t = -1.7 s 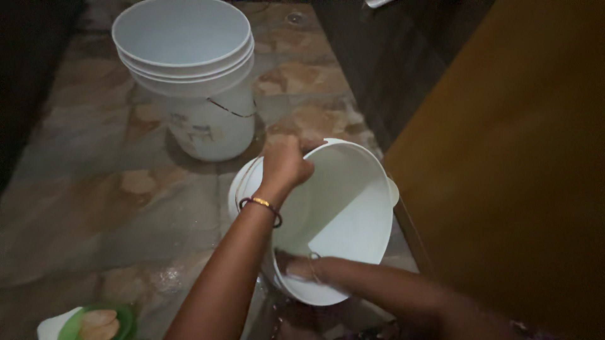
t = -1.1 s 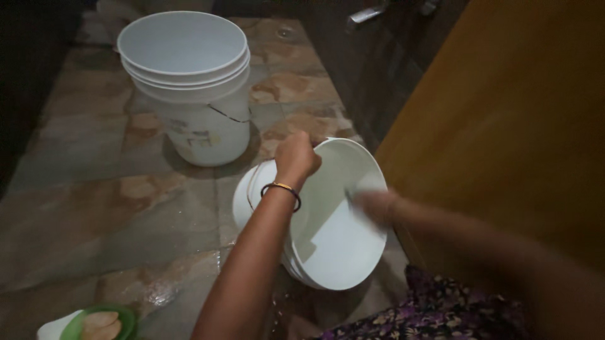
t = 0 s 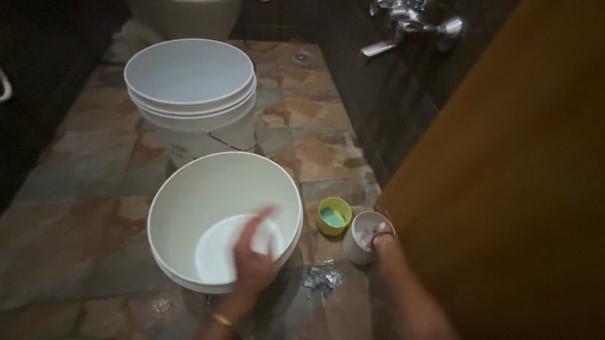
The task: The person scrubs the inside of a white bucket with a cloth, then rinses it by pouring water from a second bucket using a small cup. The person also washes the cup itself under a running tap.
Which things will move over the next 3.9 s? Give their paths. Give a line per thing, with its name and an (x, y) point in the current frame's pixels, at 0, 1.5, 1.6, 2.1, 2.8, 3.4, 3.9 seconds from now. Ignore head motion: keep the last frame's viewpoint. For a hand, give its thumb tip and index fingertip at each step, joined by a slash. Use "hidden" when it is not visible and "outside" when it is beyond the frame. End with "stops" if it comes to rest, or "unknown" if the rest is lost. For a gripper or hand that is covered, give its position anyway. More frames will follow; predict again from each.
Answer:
plain white bucket: (225, 225) (225, 225) (225, 225) (204, 224) (188, 228) (178, 235) (191, 234)
white plastic mug: (367, 238) (367, 238) (367, 238) (358, 246) (97, 270) outside outside
left hand: (270, 237)/(269, 211) (360, 232)/(340, 219) (346, 242)/(338, 228) (260, 245)/(261, 235) (181, 170)/(184, 177) (148, 162)/(148, 165) (154, 166)/(152, 170)
right hand: (373, 221)/(368, 224) (319, 190)/(321, 195) (324, 207)/(336, 207) (350, 247)/(358, 246) (226, 196)/(250, 171) (175, 174)/(192, 145) (173, 168)/(182, 141)

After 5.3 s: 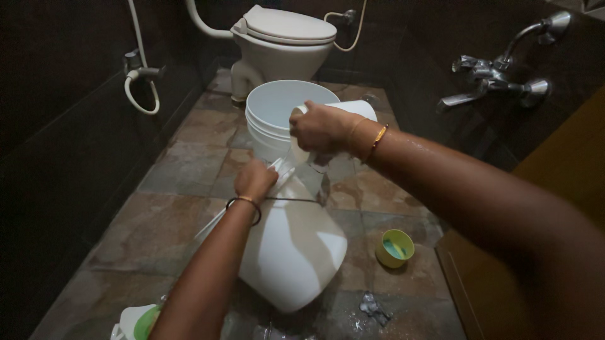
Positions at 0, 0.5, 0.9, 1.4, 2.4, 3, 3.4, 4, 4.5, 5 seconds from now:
plain white bucket: (284, 243) (282, 241) (251, 225) (209, 196) stops
tall white bucket with faded label: (285, 127) (285, 127) (285, 127) (285, 127) (319, 144) (331, 179) (336, 183) (331, 146) (310, 148) (312, 147)
white plastic mug: (336, 127) (342, 114) (367, 140) (361, 142) (312, 140) (333, 175) (323, 180) (338, 131) (387, 168) (376, 269)
left hand: (273, 172)/(263, 172) (292, 183)/(273, 177) (259, 201)/(246, 178) (300, 199)/(289, 168) (327, 187)/(326, 187) (335, 244)/(333, 243) (335, 246)/(332, 247) (338, 187)/(338, 188) (321, 161)/(325, 152) (253, 225)/(243, 217)
right hand: (321, 162)/(317, 144) (319, 151)/(317, 141) (369, 164)/(374, 153) (365, 157)/(365, 155) (321, 160)/(324, 161) (323, 199)/(319, 200) (327, 201)/(324, 203) (347, 141)/(355, 140) (401, 187)/(411, 182) (382, 290)/(387, 289)

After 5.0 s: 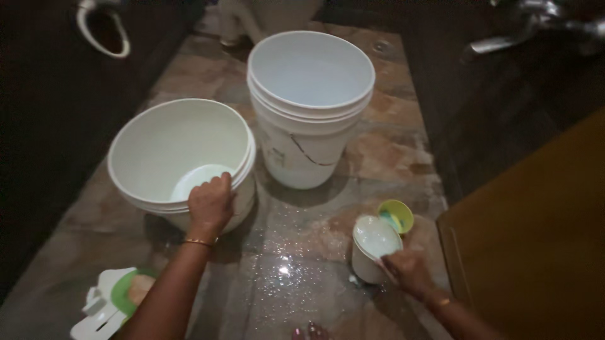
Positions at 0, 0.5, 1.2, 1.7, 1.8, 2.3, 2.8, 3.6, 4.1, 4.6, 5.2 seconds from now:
plain white bucket: (183, 164) (216, 191) (275, 220) (272, 229) (270, 233) (285, 220) (284, 221) (280, 232) (278, 233) (286, 248) (263, 227)
white plastic mug: (375, 248) (376, 251) (380, 251) (380, 245) (382, 244) (385, 264) (375, 259) (260, 212) (261, 220) (267, 224) (268, 211)
left hand: (237, 195)/(225, 185) (214, 168)/(179, 168) (205, 202)/(207, 202) (212, 210)/(210, 218) (217, 211)/(205, 222) (234, 192)/(234, 194) (235, 185)/(239, 183) (233, 179)/(237, 188) (233, 173)/(238, 182) (239, 164)/(241, 173) (226, 152)/(223, 158)
right hand: (379, 265)/(385, 264) (379, 272)/(380, 266) (379, 272)/(379, 263) (377, 265)/(377, 257) (376, 266)/(379, 258) (375, 279)/(381, 277) (390, 277)/(392, 265) (260, 223)/(280, 205) (256, 233)/(283, 211) (257, 229)/(283, 211) (251, 211)/(278, 190)

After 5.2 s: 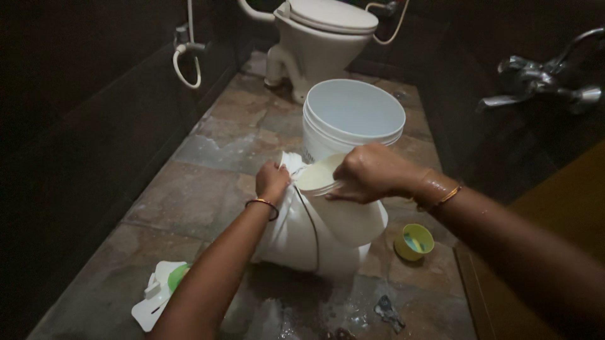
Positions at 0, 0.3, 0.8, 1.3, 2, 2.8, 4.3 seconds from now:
plain white bucket: (307, 231) (291, 222) (291, 229) (291, 233) (300, 233) (296, 230) (302, 222)
white plastic mug: (342, 200) (369, 183) (373, 182) (384, 182) (395, 183) (429, 214) (403, 214)
left hand: (284, 166)/(280, 171) (291, 160)/(280, 165) (307, 172)/(304, 170) (323, 174)/(312, 170) (337, 169)/(319, 166) (297, 163)/(290, 149) (290, 166)/(305, 155)
right hand: (332, 198)/(349, 187) (360, 187)/(375, 178) (358, 184)/(376, 173) (366, 188)/(380, 174) (370, 186)/(386, 172) (403, 223)/(414, 203) (400, 224)/(411, 223)

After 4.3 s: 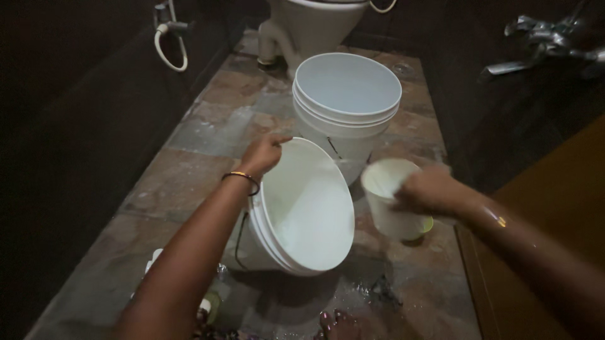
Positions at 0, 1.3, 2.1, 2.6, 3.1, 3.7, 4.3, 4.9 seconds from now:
plain white bucket: (291, 208) (295, 217) (283, 216) (286, 207) (294, 185) (277, 196) (282, 234) (289, 238)
white plastic mug: (395, 196) (447, 275) stops
left hand: (276, 149)/(292, 138) (302, 165)/(312, 155) (296, 153)/(305, 144) (290, 149)/(299, 141) (275, 124)/(274, 118) outside (289, 334)/(280, 331) (284, 334)/(281, 332)
right hand: (392, 207)/(404, 205) (273, 231)/(270, 224) (297, 199)/(290, 190) (257, 229)/(256, 217) (292, 253)/(294, 244) (289, 245)/(300, 230) (351, 213)/(345, 232) (361, 220)/(352, 236)

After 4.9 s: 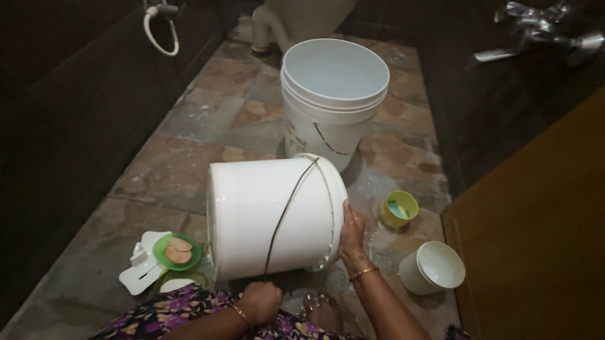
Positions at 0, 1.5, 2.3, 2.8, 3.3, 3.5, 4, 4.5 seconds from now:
plain white bucket: (276, 217) (302, 207) (279, 212) (251, 194) (247, 177) (240, 180) (241, 173) (228, 173)
white plastic mug: (432, 268) (432, 267) (364, 162) (352, 128) (311, 102) (325, 104) (327, 54) (344, 83)
left hand: (271, 310)/(268, 309) (301, 219)/(306, 145) (296, 166)/(277, 154) (244, 130)/(220, 146) (237, 114)/(234, 114) (240, 111)/(227, 119) (242, 113)/(231, 113) (237, 112)/(220, 120)
right hand: (346, 202)/(336, 216) (428, 288)/(429, 282) (341, 176)/(354, 145) (343, 137)/(348, 120) (301, 122)/(304, 94) (319, 115)/(315, 93) (297, 96)/(293, 72) (336, 93)/(349, 98)

